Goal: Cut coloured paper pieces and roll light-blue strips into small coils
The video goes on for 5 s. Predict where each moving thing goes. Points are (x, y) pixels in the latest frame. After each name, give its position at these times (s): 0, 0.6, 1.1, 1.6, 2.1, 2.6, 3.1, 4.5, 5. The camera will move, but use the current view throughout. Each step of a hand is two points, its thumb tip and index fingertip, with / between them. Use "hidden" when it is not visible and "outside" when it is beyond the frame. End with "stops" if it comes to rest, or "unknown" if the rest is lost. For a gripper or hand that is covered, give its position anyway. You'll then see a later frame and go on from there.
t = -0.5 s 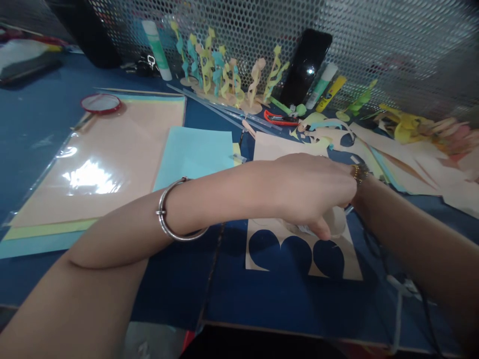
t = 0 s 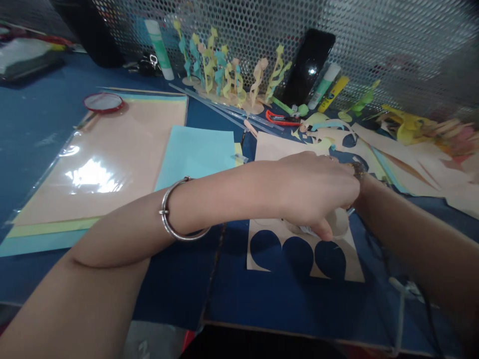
small paper cup: (335, 221) (337, 220) (336, 219) (335, 220) (335, 220) (336, 219) (334, 218) (337, 210) (370, 194)
grey pen: hidden (356, 210) (371, 224) (355, 294) (301, 250) (332, 266) (381, 219) (384, 218) (398, 223)
left hand: (334, 234)/(345, 218) (337, 237)/(351, 214) (339, 236)/(351, 215) (338, 235)/(347, 217) (337, 234)/(346, 214) (338, 234)/(348, 216) (342, 233)/(351, 213) (333, 214)/(352, 199) (388, 213)/(389, 182)

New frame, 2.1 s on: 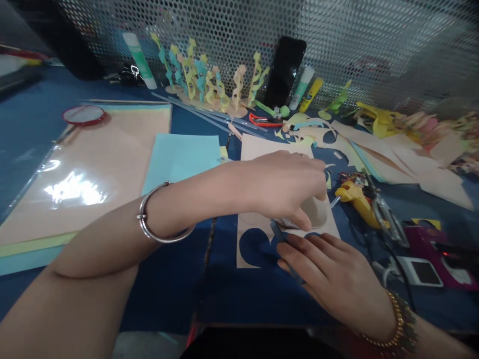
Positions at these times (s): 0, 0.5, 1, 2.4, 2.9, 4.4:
small paper cup: (313, 212) (313, 212) (312, 211) (314, 203) (339, 185) (340, 215)
grey pen: (284, 244) (313, 256) (355, 208) (360, 207) (372, 210) (388, 290)
left hand: (313, 225)/(323, 206) (315, 225)/(324, 208) (318, 224)/(327, 205) (310, 207)/(327, 191) (355, 201)/(357, 173) (354, 232)/(340, 205)
right hand: (284, 260)/(277, 251) (304, 260)/(299, 255) (353, 209)/(344, 206) (361, 220)/(344, 209) (363, 222)/(352, 209) (383, 299)/(367, 285)

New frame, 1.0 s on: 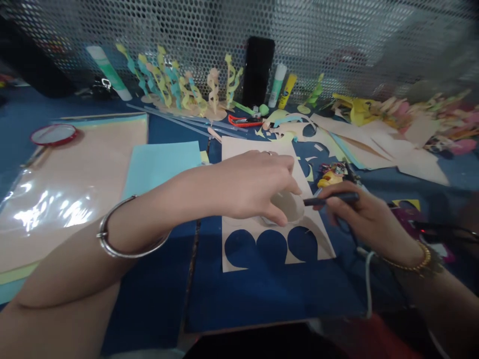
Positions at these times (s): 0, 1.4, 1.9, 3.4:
small paper cup: (287, 207) (289, 200) (309, 180) (316, 209)
grey pen: (332, 199) (337, 197) (348, 199) (363, 277)
left hand: (292, 221)/(302, 200) (285, 205)/(302, 187) (323, 194)/(326, 166) (328, 224)/(317, 198)
right hand: (329, 201)/(322, 198) (338, 210)/(322, 201) (341, 212)/(329, 200) (359, 286)/(343, 275)

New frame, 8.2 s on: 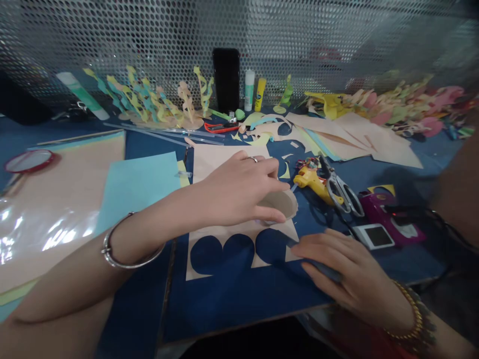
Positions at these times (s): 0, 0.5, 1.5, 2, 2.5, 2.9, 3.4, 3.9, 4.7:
small paper cup: (278, 204) (228, 150) (187, 177) (198, 179) (207, 190) (214, 206) (210, 208) (210, 212) (209, 212)
grey pen: (320, 267) hidden hidden (314, 250) (304, 246) (297, 243) (295, 240) (296, 263) (223, 256)
peach paper sheet with round cut-outs: (239, 223) (239, 223) (239, 214) (239, 210) (245, 222) (250, 232) (248, 238) stops
left hand: (289, 220)/(285, 193) (246, 173)/(248, 131) (201, 189)/(198, 155) (209, 196)/(212, 162) (215, 210)/(221, 171) (222, 222)/(231, 188) (213, 222)/(224, 190) (215, 231)/(223, 194) (211, 230)/(222, 196)

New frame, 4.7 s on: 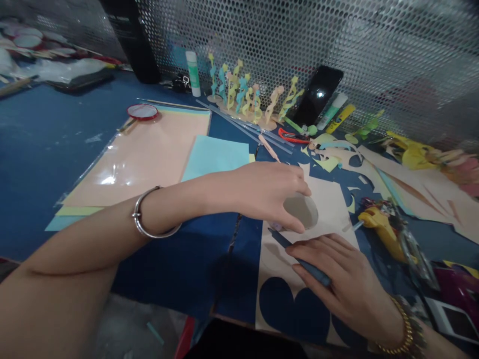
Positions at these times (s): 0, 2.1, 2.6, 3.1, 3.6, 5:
grey pen: (301, 258) hidden hidden hidden (322, 186) (287, 254)

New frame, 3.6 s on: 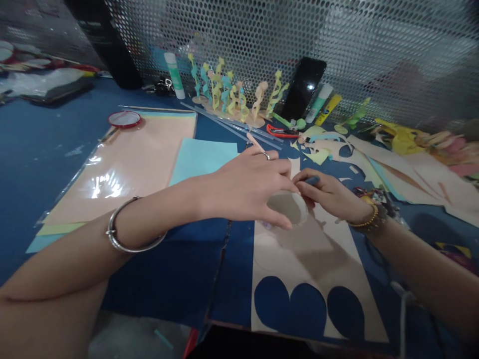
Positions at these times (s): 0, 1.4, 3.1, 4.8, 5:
small paper cup: (287, 209) (286, 209) (289, 154) (333, 218) (333, 218)
grey pen: (310, 181) (278, 253) (372, 212) hidden (392, 281)
left hand: (296, 228)/(295, 196) (298, 227)/(294, 195) (290, 165)/(299, 126) (349, 238)/(340, 211) (346, 238)/(342, 212)
right hand: (296, 182)/(293, 187) (274, 261)/(270, 256) (364, 220)/(351, 212) unknown

